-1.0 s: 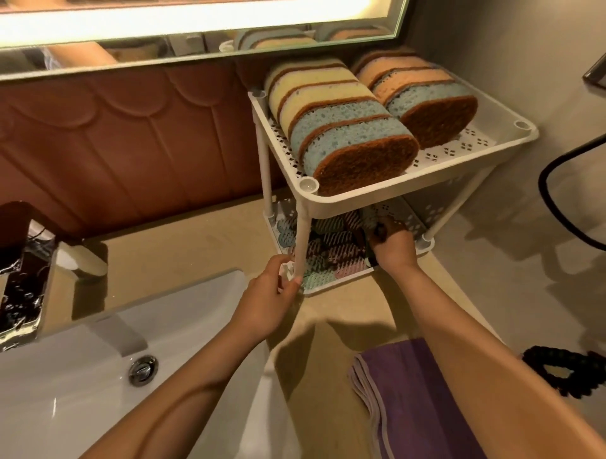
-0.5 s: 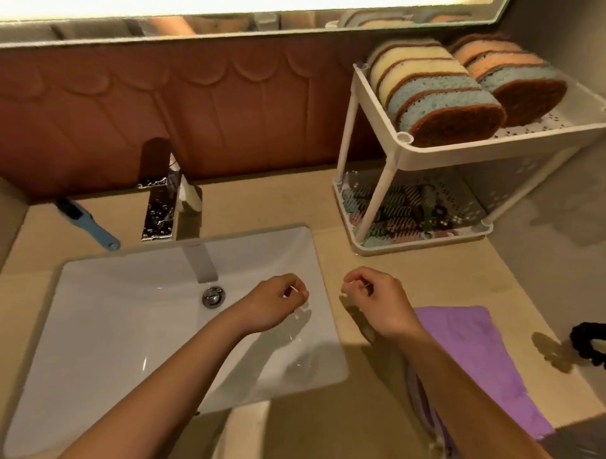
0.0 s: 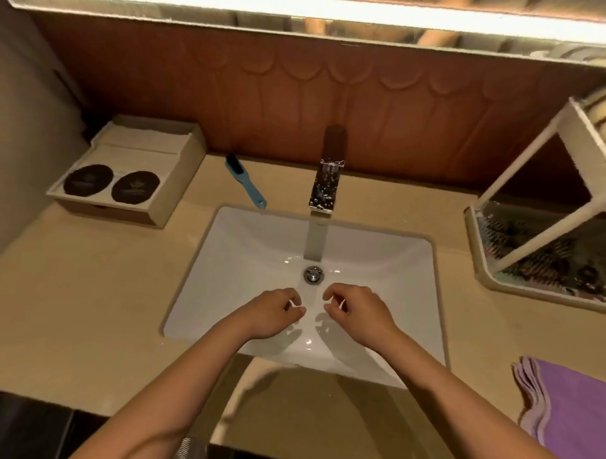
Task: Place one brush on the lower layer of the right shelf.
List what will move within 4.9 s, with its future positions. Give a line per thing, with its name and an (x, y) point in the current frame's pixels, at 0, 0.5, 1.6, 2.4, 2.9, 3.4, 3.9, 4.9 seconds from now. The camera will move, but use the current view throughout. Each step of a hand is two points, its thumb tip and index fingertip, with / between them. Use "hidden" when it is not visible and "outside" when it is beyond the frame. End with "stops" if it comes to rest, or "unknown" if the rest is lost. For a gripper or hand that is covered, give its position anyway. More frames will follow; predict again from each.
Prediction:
blue brush with black bristles: (245, 181) (245, 181) (223, 180) (298, 248) (435, 260) (569, 295) outside (588, 269)
left hand: (306, 306)/(303, 303) (232, 240)/(234, 247) (225, 202)/(233, 209) (277, 219)/(273, 219) (433, 227)/(425, 228) (536, 259)/(516, 236) (545, 242)/(534, 238) (538, 243)/(529, 237)
right hand: (324, 300)/(321, 296) (264, 216)/(269, 220) (241, 198)/(241, 200) (314, 266)/(305, 231) (432, 289)/(458, 238) (556, 324)/(590, 280) outside (589, 263)/outside

